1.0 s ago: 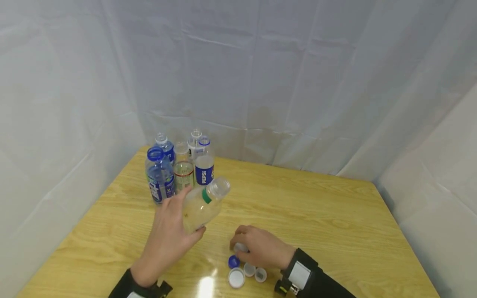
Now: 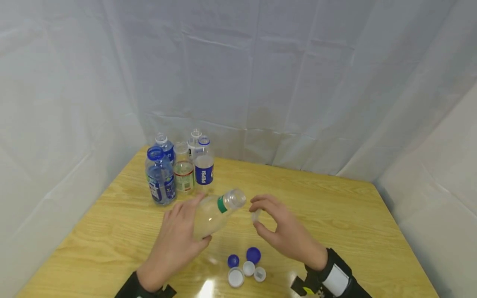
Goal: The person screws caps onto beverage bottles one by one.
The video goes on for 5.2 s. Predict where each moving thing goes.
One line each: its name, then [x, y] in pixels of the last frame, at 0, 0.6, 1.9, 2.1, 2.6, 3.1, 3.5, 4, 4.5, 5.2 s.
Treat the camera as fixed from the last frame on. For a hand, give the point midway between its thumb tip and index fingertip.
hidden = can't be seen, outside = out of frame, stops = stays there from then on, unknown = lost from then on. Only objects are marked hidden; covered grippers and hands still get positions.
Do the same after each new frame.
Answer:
clear bottle with green neck band: [206, 219] [211, 222] [219, 232] [221, 233] [221, 233] [221, 234] [222, 234] [222, 235] [223, 236] [251, 219]
white bottle cap: [256, 215] [263, 205] [261, 219] [265, 220] [259, 221] [262, 225] [264, 224] [262, 231] [264, 234] [300, 195]
left hand: [202, 215] [206, 219] [214, 227] [217, 228] [217, 228] [218, 228] [219, 227] [218, 231] [222, 229] [227, 222]
right hand: [245, 216] [256, 210] [246, 217] [250, 219] [252, 211] [248, 224] [252, 224] [247, 230] [250, 232] [283, 192]

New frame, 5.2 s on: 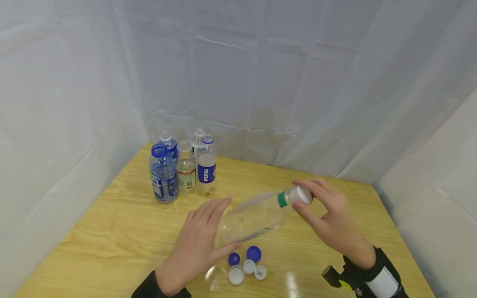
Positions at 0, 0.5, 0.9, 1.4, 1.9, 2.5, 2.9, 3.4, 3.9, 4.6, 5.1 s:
clear bottle with green neck band: [253, 217] [320, 200] [334, 193] [338, 192] stops
white bottle cap: [303, 195] [343, 167] [359, 163] stops
left hand: [230, 219] [215, 226] [212, 227] [208, 228] [206, 228] [206, 228] [207, 228] [207, 225] [202, 219] [168, 188] [155, 171]
right hand: [286, 191] [328, 167] [345, 162] [346, 161] [347, 161] [308, 177] [280, 198] [257, 223] [249, 239] [249, 243] [250, 245]

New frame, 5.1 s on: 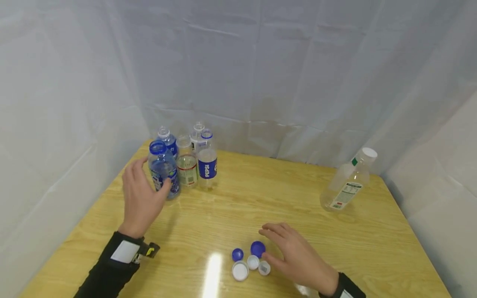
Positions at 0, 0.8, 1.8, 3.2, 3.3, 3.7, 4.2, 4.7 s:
wide-mouth blue Mizone bottle: [163, 171] [163, 171] [161, 172] [185, 196] [186, 197] [191, 204] [195, 207] [196, 209]
left hand: [154, 169] [158, 170] [157, 176] [180, 199] [181, 201] [187, 206] [190, 209] [191, 212]

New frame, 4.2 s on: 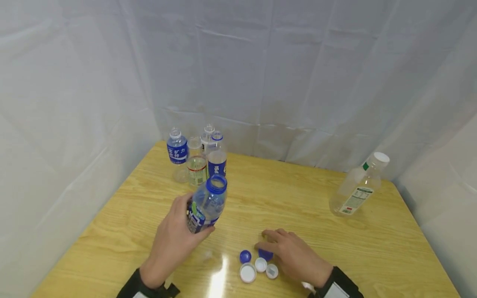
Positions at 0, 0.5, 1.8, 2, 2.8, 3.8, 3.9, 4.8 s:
wide-mouth blue Mizone bottle: [205, 207] [206, 209] [232, 229] [233, 230] [236, 233] stops
large blue bottle cap: [265, 252] [269, 249] [275, 211] [271, 212] [265, 218] [272, 222] [272, 219] [271, 223]
left hand: [200, 209] [201, 212] [222, 230] [224, 231] [226, 233] stops
right hand: [257, 247] [259, 245] [269, 215] [263, 213] [256, 216] [260, 218] [262, 213] [259, 221]

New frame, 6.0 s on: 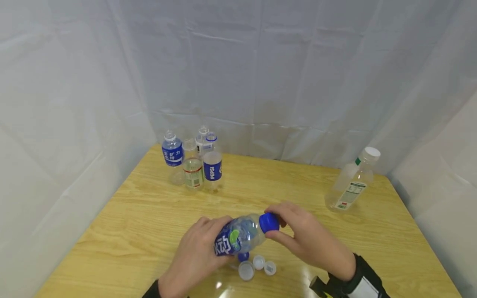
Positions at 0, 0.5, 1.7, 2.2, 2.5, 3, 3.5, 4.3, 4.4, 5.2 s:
wide-mouth blue Mizone bottle: [238, 237] [240, 238] [317, 210] [343, 206] [351, 207] stops
large blue bottle cap: [269, 223] [271, 222] [341, 187] [363, 183] [371, 183] [375, 183] stops
left hand: [228, 236] [231, 237] [221, 229] [213, 227] [214, 227] [212, 227] [211, 227] [211, 227] [211, 227] [208, 223]
right hand: [258, 220] [259, 219] [327, 184] [348, 180] [356, 181] [359, 181] [358, 181] [320, 191] [312, 193] [280, 216]

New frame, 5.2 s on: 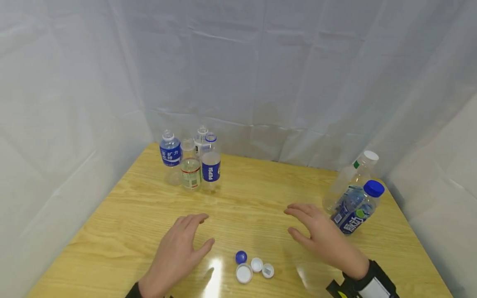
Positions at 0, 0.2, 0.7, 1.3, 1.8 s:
left hand: [206, 225] [206, 219] [206, 195] [207, 164] [208, 152]
right hand: [279, 218] [275, 224] [270, 232] [266, 236] [267, 238]

